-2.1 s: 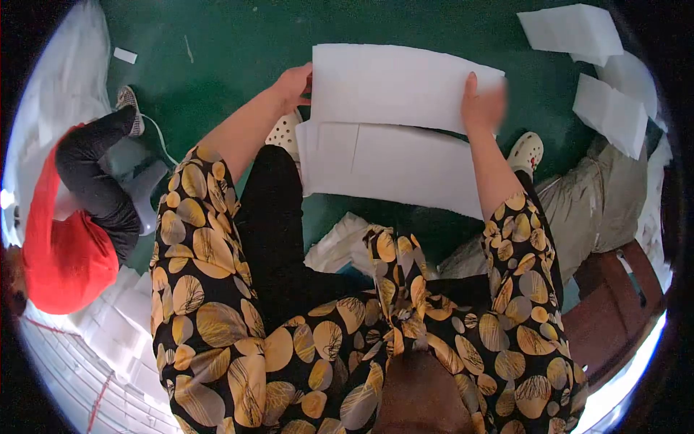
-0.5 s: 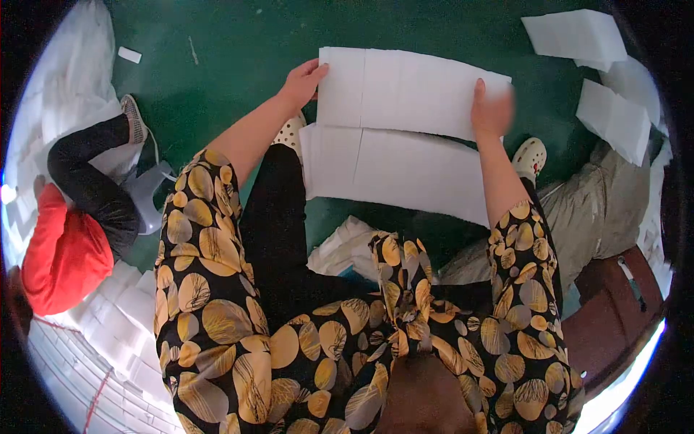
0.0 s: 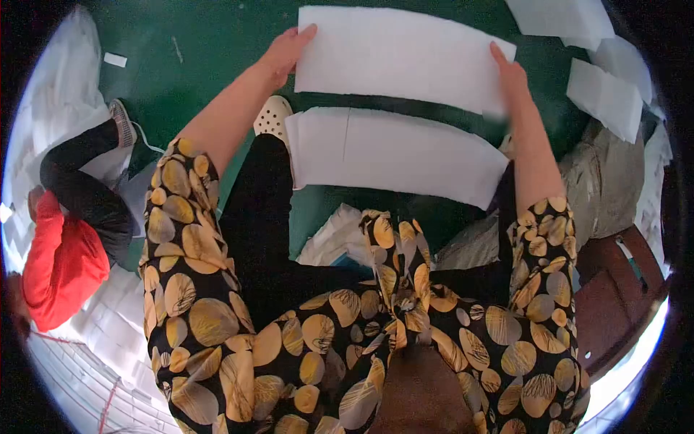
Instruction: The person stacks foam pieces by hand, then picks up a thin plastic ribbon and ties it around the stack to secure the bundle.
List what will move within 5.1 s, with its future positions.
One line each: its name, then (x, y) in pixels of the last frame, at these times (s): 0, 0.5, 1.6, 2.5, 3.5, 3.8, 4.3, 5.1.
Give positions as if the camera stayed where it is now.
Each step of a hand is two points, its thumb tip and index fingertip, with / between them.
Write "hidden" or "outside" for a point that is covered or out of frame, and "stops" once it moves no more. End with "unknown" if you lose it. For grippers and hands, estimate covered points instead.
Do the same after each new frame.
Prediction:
long stack of white foam sheets: (401, 56) (391, 150) (387, 148) (392, 97) (396, 66) (397, 65) (406, 56) (398, 69)
left hand: (317, 27)/(313, 33) (324, 128)/(327, 127) (313, 135)/(305, 121) (304, 85)/(310, 92) (298, 45)/(308, 53) (299, 44)/(311, 51) (311, 29)/(328, 41) (309, 48)/(318, 59)
right hand: (491, 45)/(500, 65) (470, 124)/(471, 130) (467, 142)/(467, 138) (460, 80)/(461, 81) (466, 53)/(468, 59) (468, 50)/(470, 56) (478, 50)/(481, 57) (468, 60)/(472, 61)

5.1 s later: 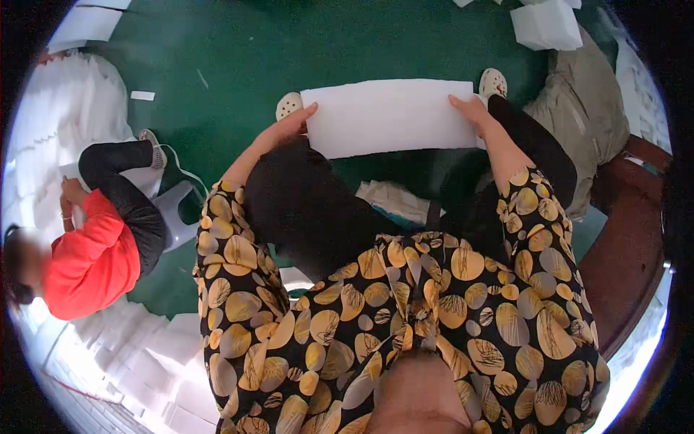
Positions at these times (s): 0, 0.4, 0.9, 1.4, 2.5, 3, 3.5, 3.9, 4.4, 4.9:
long stack of white foam sheets: (390, 116) (386, 115) (383, 116) stops
left hand: (314, 104)/(322, 113) (299, 91)/(299, 85) (299, 95)/(306, 90) (308, 90)/(307, 92) (325, 92)/(322, 87) (328, 89)/(326, 83) (329, 91)/(332, 86) (341, 86)/(332, 87) (341, 86)/(346, 77) (353, 88)/(351, 88)
right hand: (449, 97)/(454, 97) (443, 96)/(451, 97) (440, 96)/(444, 97) (440, 96)/(447, 96) (440, 95)/(449, 95) (438, 94)/(452, 94) (437, 93)/(448, 94) (435, 92)/(446, 93) (432, 96)/(451, 96) (432, 98)/(448, 97)

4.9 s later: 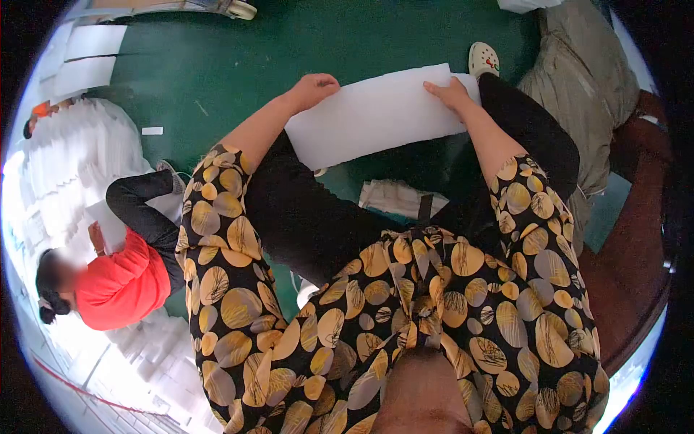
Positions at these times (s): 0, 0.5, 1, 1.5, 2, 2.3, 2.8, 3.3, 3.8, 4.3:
left hand: (340, 90)/(339, 90) (344, 86)/(336, 89) (336, 89)/(344, 83) (352, 77)/(346, 83) (349, 84)/(346, 82) (351, 85)/(358, 81) (359, 78)/(355, 81) (360, 78)/(358, 75) (360, 79)/(367, 75) (375, 73)/(366, 75)
right hand: (423, 86)/(443, 82) (422, 86)/(441, 81) (414, 84)/(440, 78) (413, 84)/(439, 77) (410, 84)/(437, 78) (409, 84)/(436, 78) stops

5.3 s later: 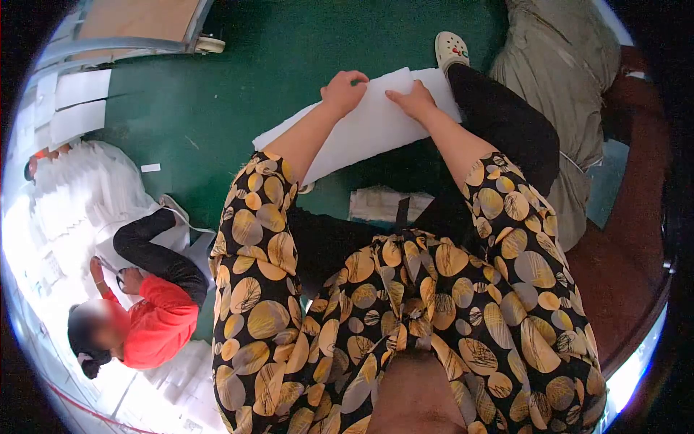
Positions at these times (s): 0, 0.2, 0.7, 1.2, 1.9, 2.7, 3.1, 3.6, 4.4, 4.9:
long stack of white foam sheets: (351, 125) (351, 125) (354, 123) (355, 123) (356, 121) (357, 121) (356, 121) (354, 122) (346, 129) (356, 138)
left hand: (363, 86)/(365, 83) (374, 81)/(366, 81) (375, 81)/(374, 75) (373, 82)/(378, 79) (387, 76)/(377, 78) (386, 78)/(388, 69) (384, 79)/(393, 71) (382, 80)/(394, 73) (403, 79)/(400, 73) (410, 87)/(404, 75)
right hand: (387, 95)/(414, 85) (385, 96)/(412, 86) (386, 96)/(411, 88) (384, 97)/(409, 89) (382, 97)/(406, 90) (382, 96)/(404, 88) (410, 80)/(406, 89) (410, 81)/(407, 90) (412, 92)/(410, 96) (422, 97)/(422, 102)

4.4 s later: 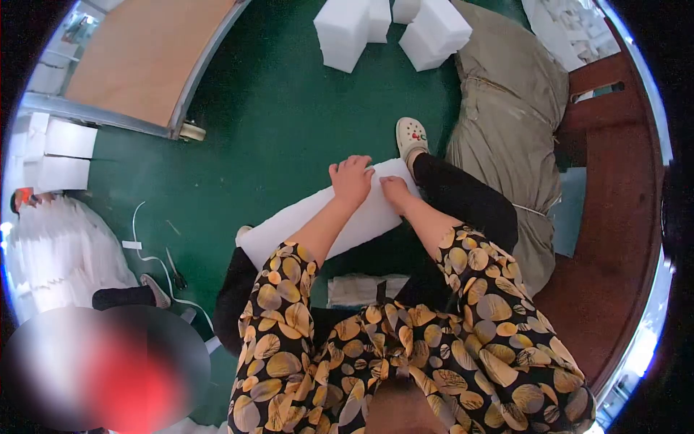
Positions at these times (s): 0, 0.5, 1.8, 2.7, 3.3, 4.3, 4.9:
long stack of white foam sheets: (325, 219) (334, 226) (352, 239) (359, 241) (365, 243) (364, 253) (364, 253)
short stack of white foam sheets: (343, 31) (343, 31) (343, 31) (368, 32) hidden (410, 17) (404, 21)
single white foam sheet: hidden (395, 192) (353, 157) stops
left hand: (370, 169)/(367, 164) (376, 175)/(371, 165) (404, 198)/(406, 194) (416, 205)/(422, 193) (435, 209)/(440, 186) (416, 8)/outside outside
right hand: (378, 178)/(376, 181) (387, 180)/(388, 184) (384, 127)/(389, 117) (364, 10)/outside (425, 31)/(430, 29) (413, 37)/(400, 49) (414, 35)/(394, 43)

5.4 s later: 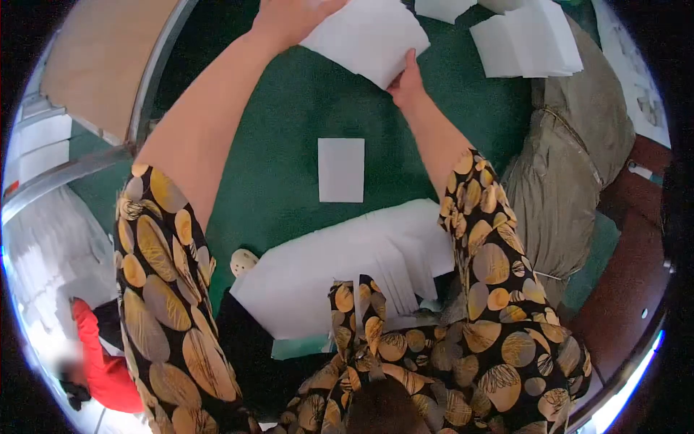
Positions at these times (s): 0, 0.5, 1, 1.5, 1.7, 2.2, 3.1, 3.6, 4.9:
short stack of white foam sheets: (367, 37) (390, 97) (392, 147) (378, 135) (356, 149) (347, 157) (344, 155) (345, 154) (347, 165)
left hand: (340, 2)/outside (313, 110)/(332, 113) (326, 158)/(330, 158) (305, 137)/(310, 144) (289, 144)/(290, 155) (300, 156)/(294, 158) (279, 146)/(278, 144) (281, 149)/(276, 132) (275, 157)/(276, 143)
right hand: (415, 50)/(392, 48) (434, 73)/(442, 86) (414, 135)/(444, 126) (421, 120)/(432, 125) (394, 136)/(403, 140) (381, 151)/(395, 136) (373, 141)/(403, 115) (373, 140)/(403, 115) (374, 146)/(399, 116)

